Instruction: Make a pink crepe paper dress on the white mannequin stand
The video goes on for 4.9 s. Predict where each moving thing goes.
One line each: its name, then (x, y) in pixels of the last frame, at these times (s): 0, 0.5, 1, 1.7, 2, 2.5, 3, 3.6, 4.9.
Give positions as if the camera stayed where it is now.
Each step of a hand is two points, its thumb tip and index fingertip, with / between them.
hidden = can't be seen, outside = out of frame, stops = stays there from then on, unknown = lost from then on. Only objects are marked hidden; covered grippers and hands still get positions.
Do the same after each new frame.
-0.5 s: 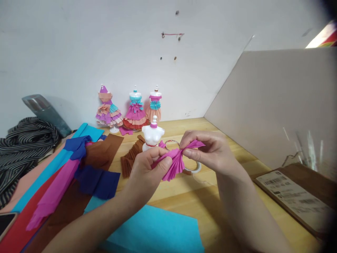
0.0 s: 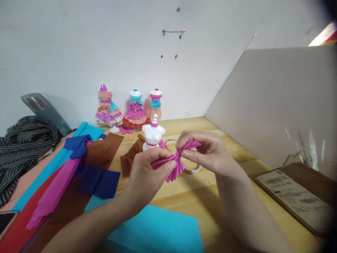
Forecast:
pleated pink crepe paper fan: (177, 159) (176, 158) (177, 155) (180, 155) (183, 153) (178, 159) (183, 157) (167, 174) (173, 136)
left hand: (177, 162)/(178, 163) (173, 156)/(175, 160) (171, 158)/(175, 150) (172, 159)/(180, 158) (171, 155)/(177, 165) (167, 156)/(171, 150) (157, 161)/(161, 164) (170, 169)/(170, 169) (178, 172)/(183, 149)
right hand: (179, 152)/(178, 153) (177, 153)/(179, 155) (179, 150)/(181, 151) (178, 151)/(178, 153) (184, 143)/(185, 147) (181, 150)/(183, 152) (189, 148)/(190, 150) (167, 167)/(168, 169) (183, 148)/(184, 148)

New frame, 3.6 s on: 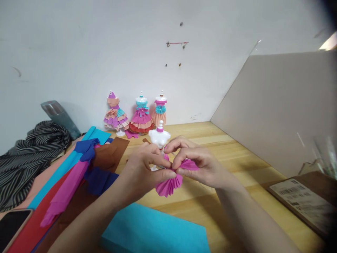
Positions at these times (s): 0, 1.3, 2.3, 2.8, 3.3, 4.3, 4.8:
pleated pink crepe paper fan: (173, 177) (178, 141) (170, 143) (169, 147) (158, 145) (173, 142) (172, 141)
white mannequin stand: (160, 141) (160, 141) (158, 144) (160, 142) (159, 152) (159, 142) (161, 142)
left hand: (176, 173)/(175, 173) (184, 175)/(189, 153) (158, 156)/(160, 152) (162, 158)/(159, 153) (161, 156)/(159, 147) (164, 153)/(165, 145) (166, 155)/(165, 153)
right hand: (173, 171)/(174, 173) (188, 152)/(190, 153) (164, 155)/(170, 160) (163, 157)/(168, 166) (159, 155)/(161, 164) (167, 149)/(171, 151) (165, 150)/(169, 152)

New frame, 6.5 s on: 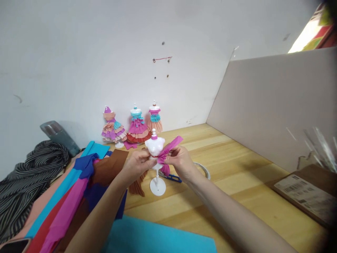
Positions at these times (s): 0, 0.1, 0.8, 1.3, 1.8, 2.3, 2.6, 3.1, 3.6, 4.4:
pleated pink crepe paper fan: (168, 150) (168, 149) (165, 146) (164, 146) (166, 148) (167, 149) (152, 140) (151, 141) (156, 141) (164, 145)
white mannequin stand: (155, 150) (155, 150) (153, 147) (153, 147) (154, 148) (155, 151) (146, 151) (147, 158) (153, 158) (161, 160)
left hand: (160, 162)/(160, 163) (160, 161)/(160, 162) (160, 155)/(160, 154) (159, 155)/(159, 154) (161, 161)/(160, 155) (162, 162)/(160, 157) (152, 150)/(153, 153) (150, 151)/(153, 156) (156, 153)/(155, 157) (164, 157)/(168, 159)
right hand: (156, 162)/(161, 155) (157, 162)/(161, 154) (156, 158)/(160, 157) (156, 157)/(162, 155) (156, 157)/(161, 154) (159, 159)/(161, 156) (165, 151)/(171, 153) (161, 153)/(169, 155) (160, 155)/(165, 156) (164, 151)/(170, 156)

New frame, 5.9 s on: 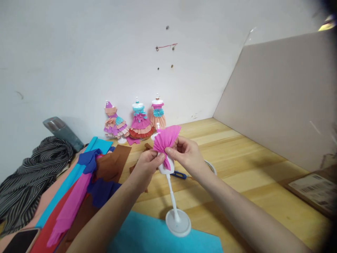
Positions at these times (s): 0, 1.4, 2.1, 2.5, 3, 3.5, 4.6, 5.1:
pleated pink crepe paper fan: (166, 141) (164, 141) (159, 139) (161, 138) (167, 141) (171, 142) (172, 149) (165, 140)
white mannequin stand: (164, 158) (157, 147) (157, 153) (156, 149) (157, 146) (158, 145) (165, 157) (160, 152)
left hand: (169, 153)/(167, 160) (167, 151)/(165, 155) (159, 151)/(161, 150) (163, 151)/(163, 151) (168, 156)/(166, 153) (166, 156)/(161, 161) (172, 162)/(173, 162) (166, 154)/(166, 155)
right hand: (164, 149)/(172, 151) (164, 150)/(168, 153) (164, 151)/(166, 152) (165, 151)/(165, 153) (166, 152)/(166, 157) (167, 153)/(170, 161) (184, 136)/(183, 135) (172, 149)/(174, 153)

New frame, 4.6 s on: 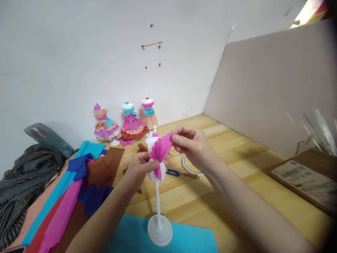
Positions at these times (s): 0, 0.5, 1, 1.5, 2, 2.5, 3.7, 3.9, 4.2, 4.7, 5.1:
pleated pink crepe paper fan: (161, 150) (154, 141) (158, 143) (159, 143) (157, 142) (156, 140) (159, 136) (159, 138) (156, 141) stops
white mannequin stand: (155, 158) (150, 153) (151, 152) (150, 149) (149, 148) (149, 147) (148, 147) (148, 147) (148, 151) (152, 158) (153, 159)
left hand: (161, 162)/(164, 162) (156, 155)/(156, 156) (160, 158)/(159, 159) (164, 161)/(159, 155) (164, 160)/(158, 157) (163, 160)/(156, 158) (161, 157)/(159, 153) (162, 157)/(160, 155) (154, 150)/(155, 160) (153, 151)/(157, 161) (155, 151)/(154, 164)
right hand: (171, 136)/(170, 134) (160, 149)/(163, 153) (161, 152)/(163, 160) (158, 153)/(162, 161) (157, 153)/(161, 160) (156, 154)/(160, 161) (157, 149)/(160, 157) (157, 151)/(160, 157) (155, 152)/(160, 160) (160, 142)/(165, 150) (159, 144)/(165, 153)

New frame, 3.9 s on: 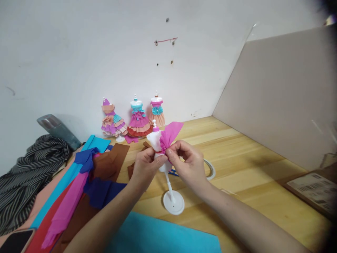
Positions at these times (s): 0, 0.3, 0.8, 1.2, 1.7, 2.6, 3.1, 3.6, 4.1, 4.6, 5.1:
pleated pink crepe paper fan: (170, 136) (166, 140) (165, 138) (166, 139) (166, 140) (170, 140) (170, 140) (172, 141) (172, 143) (170, 143) (166, 140)
white mannequin stand: (157, 145) (157, 149) (161, 157) (162, 158) (159, 154) (157, 147) (157, 147) (158, 147) (158, 148) (161, 154) (162, 162)
left hand: (172, 157)/(169, 154) (164, 149)/(164, 159) (163, 149)/(166, 160) (164, 150)/(162, 163) (165, 150)/(163, 161) (169, 156)/(165, 158) (167, 155)/(164, 157) (169, 157)/(164, 163) (171, 157)/(167, 159) (167, 153)/(168, 163) (163, 148)/(167, 158)
right hand: (166, 150)/(169, 157) (165, 151)/(169, 159) (171, 141)/(175, 150) (170, 143)/(175, 152) (167, 150)/(170, 156) (167, 150)/(168, 157) (167, 151)/(169, 158) (166, 152)/(169, 159) (163, 155)/(171, 155) (162, 156)/(175, 158) (169, 146)/(180, 158)

